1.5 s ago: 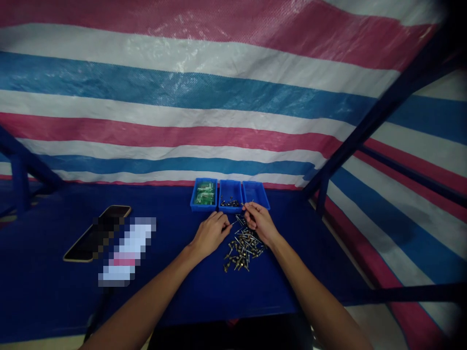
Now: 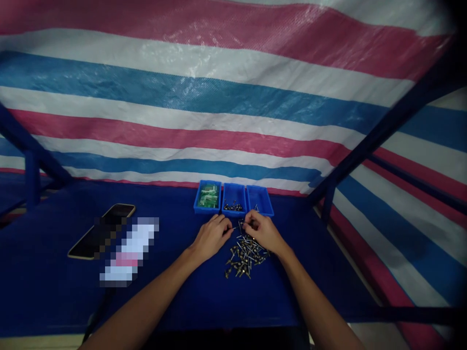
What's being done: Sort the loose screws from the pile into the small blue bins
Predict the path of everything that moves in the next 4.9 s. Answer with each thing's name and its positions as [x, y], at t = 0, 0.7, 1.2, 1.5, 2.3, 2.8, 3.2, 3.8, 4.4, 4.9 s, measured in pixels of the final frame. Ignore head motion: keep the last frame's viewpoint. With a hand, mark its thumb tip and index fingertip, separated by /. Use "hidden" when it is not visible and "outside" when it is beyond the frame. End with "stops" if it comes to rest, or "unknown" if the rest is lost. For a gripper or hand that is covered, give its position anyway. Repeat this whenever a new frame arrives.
silver screw: [242, 225] [247, 216] [247, 214] [254, 213] [257, 216] [252, 215] [252, 217] [251, 218] [248, 218] [248, 222]
right hand: [245, 225]/[247, 225] [249, 214]/[254, 217] [249, 214]/[247, 211] [251, 212]/[250, 212] [257, 208]/[259, 220] [252, 215]/[250, 216] [249, 220]/[250, 218] [250, 219]/[250, 219] [251, 218]/[249, 219] [249, 222]/[247, 222]

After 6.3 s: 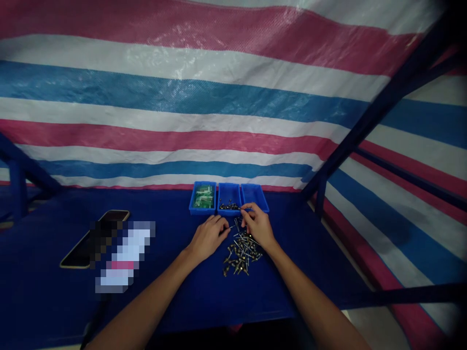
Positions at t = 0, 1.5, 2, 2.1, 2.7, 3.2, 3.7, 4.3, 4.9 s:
silver screw: hidden hidden hidden hidden [232, 236] [234, 218] [238, 214] [249, 212] [241, 213]
right hand: [242, 210]/[241, 210] [230, 253]/[233, 242] [233, 243]/[232, 236] [233, 242]/[231, 234] [234, 238]/[233, 234] [234, 220]/[235, 219] [239, 214]/[238, 212] [250, 204]/[251, 216] [243, 213]/[241, 212]

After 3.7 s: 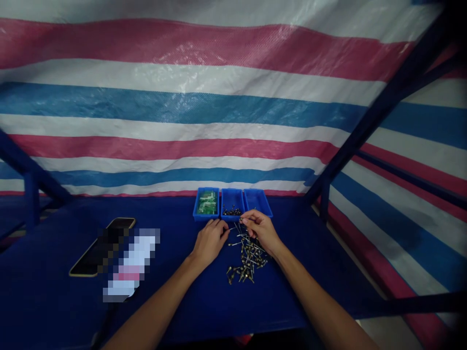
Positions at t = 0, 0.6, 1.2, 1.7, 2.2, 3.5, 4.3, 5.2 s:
silver screw: [231, 228] [232, 230] [232, 229] [232, 229] [232, 229] [233, 231] [231, 223] [247, 216]
silver screw: [242, 220] [252, 217] [245, 219] [247, 220] [251, 219] [244, 214] hidden hidden
right hand: [243, 219]/[242, 218] [253, 209]/[255, 222] [247, 219]/[245, 217] [249, 217]/[247, 218] [252, 217]/[252, 223] [245, 217]/[245, 218] [239, 226]/[236, 220] [249, 214]/[247, 216]

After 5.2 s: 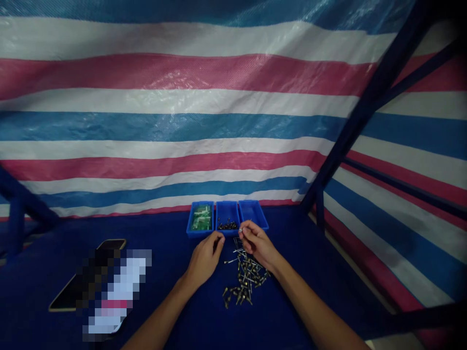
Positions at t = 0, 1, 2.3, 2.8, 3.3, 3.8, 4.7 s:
silver screw: [242, 230] [244, 231] [251, 220] [252, 222] hidden hidden hidden
silver screw: hidden hidden hidden hidden hidden [235, 251] [227, 243]
left hand: [223, 239]/[225, 242] [223, 241]/[227, 243] [224, 243]/[227, 247] [225, 243]/[228, 247] [233, 261]/[231, 254] [228, 250]/[228, 253] [221, 239]/[220, 245]
right hand: [243, 228]/[241, 230] [245, 227]/[247, 237] [254, 222]/[257, 231] [254, 222]/[259, 231] [254, 222]/[257, 233] [250, 224]/[253, 234] [233, 244]/[230, 243]

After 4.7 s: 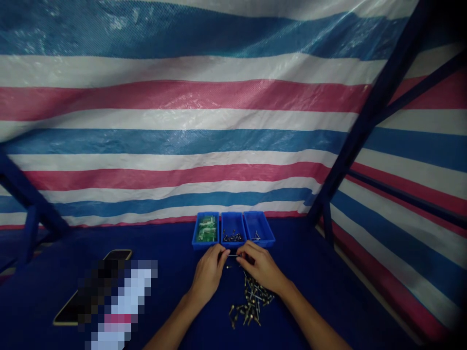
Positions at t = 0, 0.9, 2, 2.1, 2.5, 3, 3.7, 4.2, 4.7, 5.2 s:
silver screw: [233, 256] [233, 255] [253, 242] [253, 243] [251, 245] [249, 245] [244, 244] [262, 230] [259, 233] [257, 234]
left hand: [227, 251]/[226, 258] [228, 250]/[229, 261] [229, 250]/[230, 261] [229, 251]/[230, 261] [229, 251]/[230, 261] [230, 252]/[230, 261] [231, 253]/[231, 261] [239, 265]/[235, 266] [238, 267]/[235, 266] [234, 262]/[235, 264]
right hand: [239, 257]/[237, 257] [242, 253]/[239, 258] [246, 243]/[247, 243] [245, 243]/[247, 244] [244, 245]/[249, 246] [244, 247]/[247, 247] [245, 245]/[243, 244] [259, 232]/[260, 239] [259, 234]/[259, 241] [258, 234]/[257, 237]

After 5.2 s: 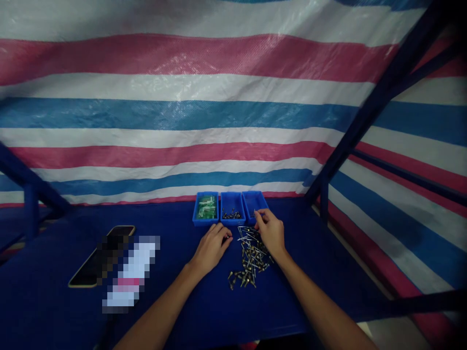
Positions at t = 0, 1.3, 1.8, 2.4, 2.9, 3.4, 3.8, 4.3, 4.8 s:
silver screw: [228, 238] [232, 231] [242, 220] [249, 218] stops
left hand: [232, 237]/[233, 238] [233, 235]/[237, 231] [230, 231]/[232, 222] [230, 233]/[233, 231] stops
right hand: [256, 212]/[255, 215] [236, 234]/[236, 234] [244, 220]/[245, 221] [251, 214]/[249, 219] [251, 214]/[251, 222] [249, 218]/[249, 219] [248, 220]/[249, 219] [249, 218]/[253, 226] [250, 217]/[249, 222]

